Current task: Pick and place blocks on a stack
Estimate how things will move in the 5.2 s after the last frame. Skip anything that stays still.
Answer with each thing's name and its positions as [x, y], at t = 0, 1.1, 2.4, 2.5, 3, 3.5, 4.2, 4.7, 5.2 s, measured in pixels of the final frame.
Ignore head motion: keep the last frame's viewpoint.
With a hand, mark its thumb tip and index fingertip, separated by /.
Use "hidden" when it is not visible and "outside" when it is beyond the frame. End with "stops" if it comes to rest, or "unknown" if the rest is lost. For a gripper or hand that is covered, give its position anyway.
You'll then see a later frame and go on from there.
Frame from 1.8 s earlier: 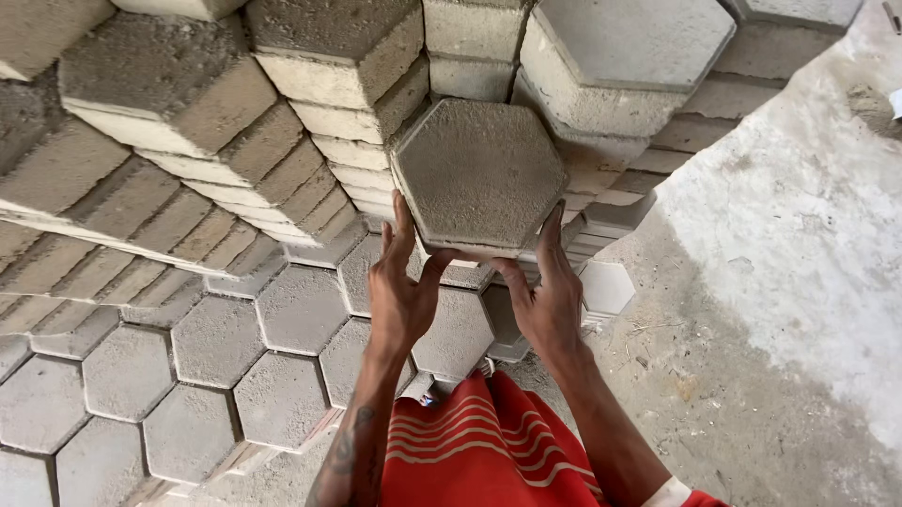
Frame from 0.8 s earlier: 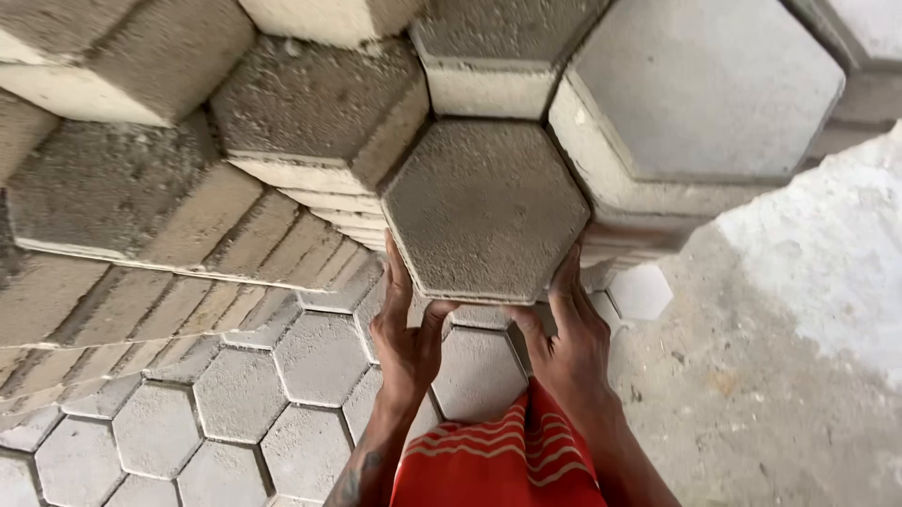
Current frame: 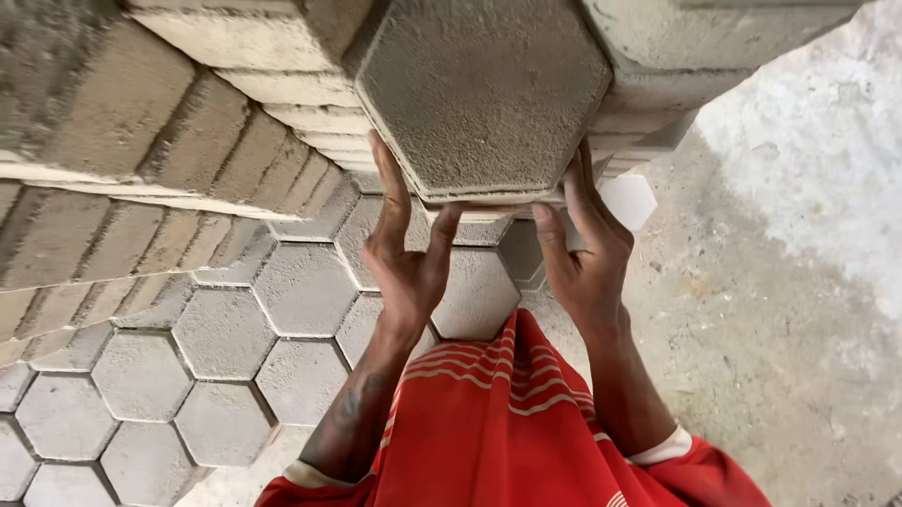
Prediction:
dark rough hexagonal paving block: [482, 87] [485, 88] [500, 156] [497, 158] [496, 125] [478, 75] [488, 87] [495, 93] hidden
left hand: [459, 204]/[382, 148] [423, 159]/[312, 114] [426, 268]/[377, 202] [429, 279]/[391, 236] [453, 238]/[383, 170] [447, 196]/[369, 123] [452, 209]/[374, 139] [489, 282]/[439, 232] [519, 391]/[510, 357]
right hand: [543, 204]/[568, 150] [557, 214]/[566, 151] [559, 259]/[598, 152] [585, 224]/[591, 130] [527, 239]/[599, 163] [514, 200]/[583, 122] [522, 205]/[563, 138] [564, 295]/[583, 234] [628, 372]/[623, 337]

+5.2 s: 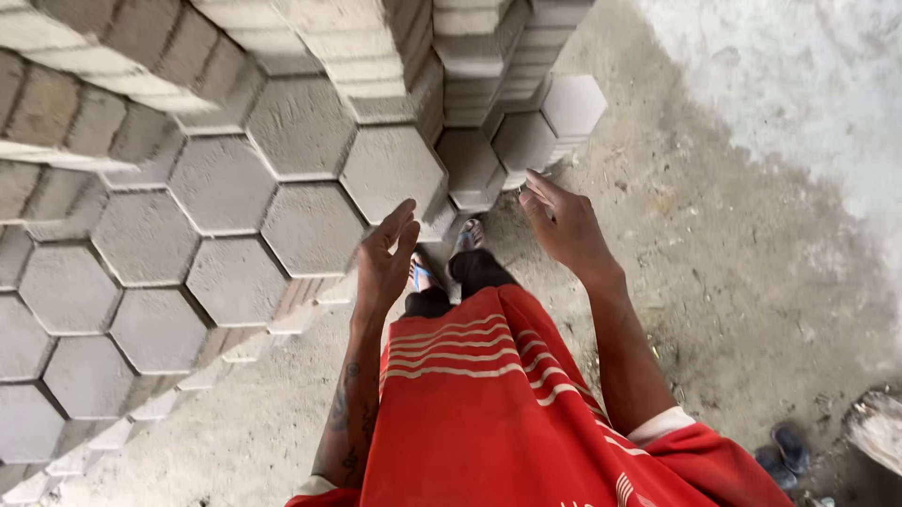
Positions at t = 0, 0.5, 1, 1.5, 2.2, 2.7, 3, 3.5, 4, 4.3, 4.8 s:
smooth grey hexagonal paving block: [468, 159] [468, 159] [468, 159] [459, 152] [478, 180] [476, 182] [479, 181] [481, 186] [526, 214] [541, 220] outside
left hand: [418, 226]/[411, 198] [478, 237]/[475, 226] [502, 230]/[502, 233] [475, 232]/[480, 234] [471, 202]/[454, 210] [475, 203]/[453, 210] [476, 201]/[451, 202] [472, 211]/[454, 210] [503, 249]/[485, 237] [496, 250]/[452, 233] [250, 47]/outside
right hand: [525, 193]/[524, 167] [572, 225]/[561, 202] [525, 180]/[530, 169] [482, 143]/[484, 155] [515, 175]/[521, 156] [490, 172]/[490, 160] [499, 174]/[501, 165] [496, 185]/[501, 170] [554, 216]/[560, 197] [590, 216]/[580, 164] outside

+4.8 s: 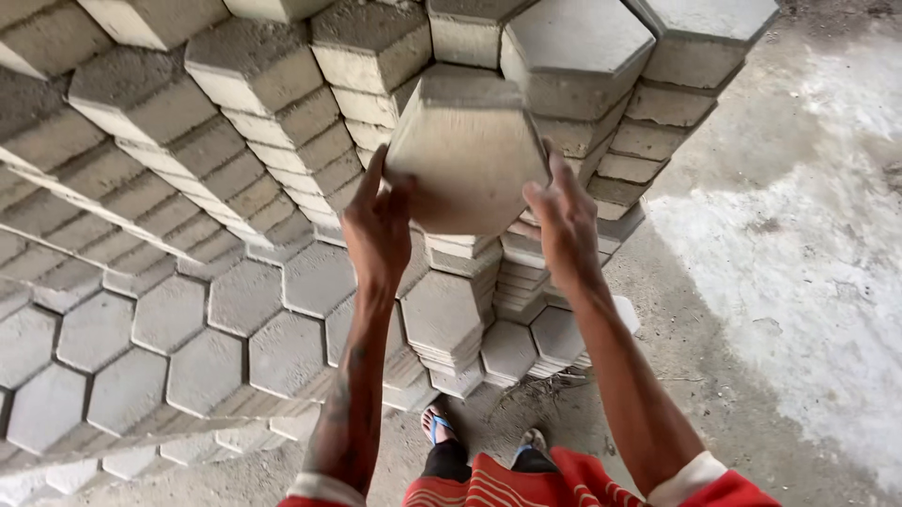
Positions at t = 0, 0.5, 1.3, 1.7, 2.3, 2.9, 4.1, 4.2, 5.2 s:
smooth grey hexagonal paving block: [467, 158] [451, 108] [451, 62] [455, 64] hidden hidden hidden hidden hidden
grey hexagonal paving block: [441, 311] [441, 311] [441, 311] [441, 311] [441, 311] [441, 311] [441, 311] [442, 309] [458, 339]
left hand: [404, 188]/[381, 152] [407, 122]/[383, 113] [433, 128]/[388, 84] [427, 135]/[390, 89] [414, 225]/[411, 212] [414, 313]/[405, 303] [411, 298]/[416, 292] [411, 296]/[417, 289] [434, 306]/[444, 301]
right hand: [527, 185]/[548, 139] [484, 141]/[533, 123] [464, 132]/[493, 96] [467, 137]/[498, 101] [498, 206]/[501, 179] [459, 321]/[482, 309] [466, 308]/[489, 301] [466, 306]/[486, 304] [447, 345]/[456, 331]

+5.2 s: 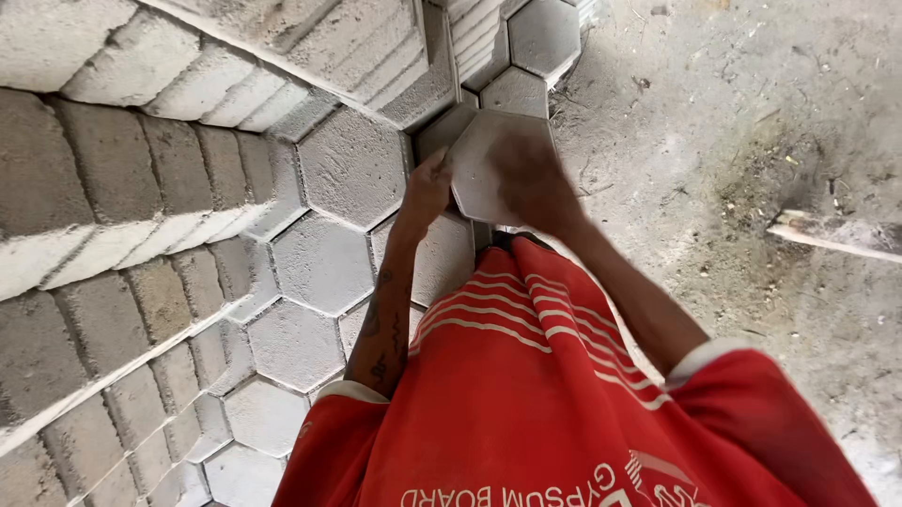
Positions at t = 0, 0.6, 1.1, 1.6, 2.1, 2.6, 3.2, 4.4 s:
grey hexagonal paving block: [499, 166] [502, 166] [497, 174] [437, 197] [296, 214] [283, 185] [265, 156] [323, 200]
left hand: [448, 168]/[446, 148] [454, 161]/[446, 147] [462, 158]/[446, 150] [401, 196]/[396, 183] [252, 240]/[259, 228] [292, 225]/[307, 231] [279, 206]/[293, 216] [358, 250]/[320, 240]
right hand: [503, 185]/[496, 164] [573, 155]/[590, 138] [538, 168]/[548, 154] [490, 188]/[505, 149] [334, 186]/[366, 145] [337, 173]/[362, 150] [336, 146]/[347, 126] [421, 182]/[403, 165]

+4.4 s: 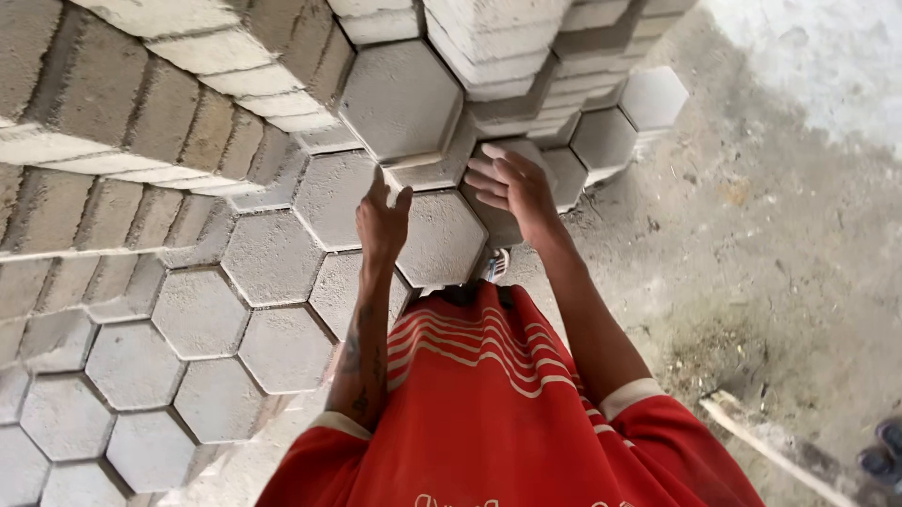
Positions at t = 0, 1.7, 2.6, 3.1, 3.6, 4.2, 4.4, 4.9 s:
grey hexagonal paving block: [500, 197] [521, 205] [543, 208] [592, 201] [479, 170] [410, 124] [406, 116] [397, 86]
left hand: [409, 191]/[379, 168] [530, 286]/[520, 267] [531, 233]/[503, 229] [556, 239]/[539, 218] [427, 205]/[407, 183] [362, 129]/[351, 125] [367, 150]/[355, 146] [359, 125]/[366, 127]
right hand: [497, 161]/[486, 143] [560, 223]/[568, 221] [560, 177]/[563, 164] [675, 203]/[650, 182] [547, 179]/[550, 140] [459, 116]/[472, 85] [446, 146]/[472, 157] [455, 116]/[459, 102]

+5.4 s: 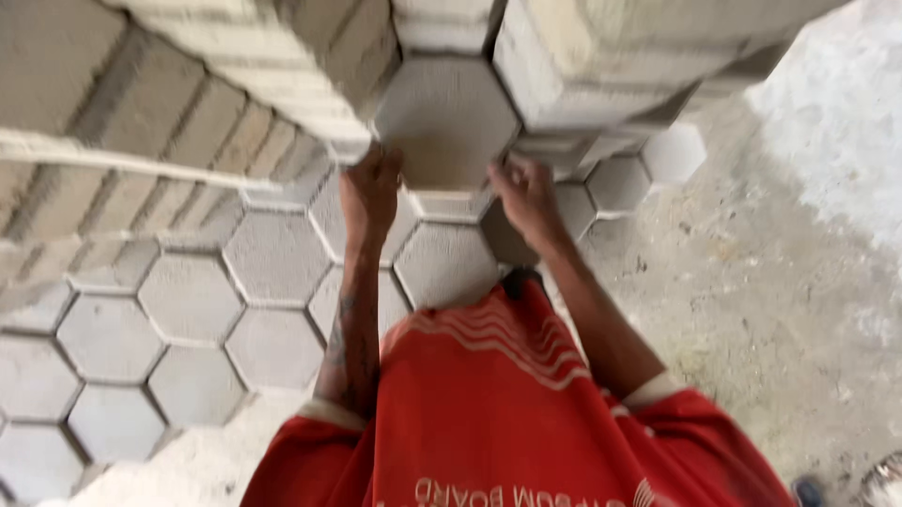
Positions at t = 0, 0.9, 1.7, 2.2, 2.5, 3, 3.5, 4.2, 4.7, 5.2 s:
grey hexagonal paving block: [447, 123] [441, 118] [441, 118] [439, 124] [441, 114] [440, 122] [442, 157] hidden hidden hidden
grey hexagonal paving block: [506, 235] [506, 235] [506, 235] [506, 235] [506, 235] [506, 235] [506, 235] [526, 241] [533, 250] [544, 264]
left hand: [394, 154]/[397, 164] [397, 162]/[380, 135] [413, 181]/[378, 150] [422, 191]/[381, 139] [437, 189]/[375, 140] [433, 201]/[382, 157] [505, 303]/[510, 290] [512, 280]/[506, 275] [524, 279]/[502, 279] [524, 286]/[509, 281]
right hand: [491, 164]/[491, 179] [494, 158]/[486, 168] [488, 170]/[488, 167] [475, 187]/[494, 195] [458, 192]/[495, 134] [501, 198]/[509, 162] [569, 249]/[577, 235] [556, 250]/[569, 235] [538, 247]/[559, 206] [564, 242]/[559, 231]

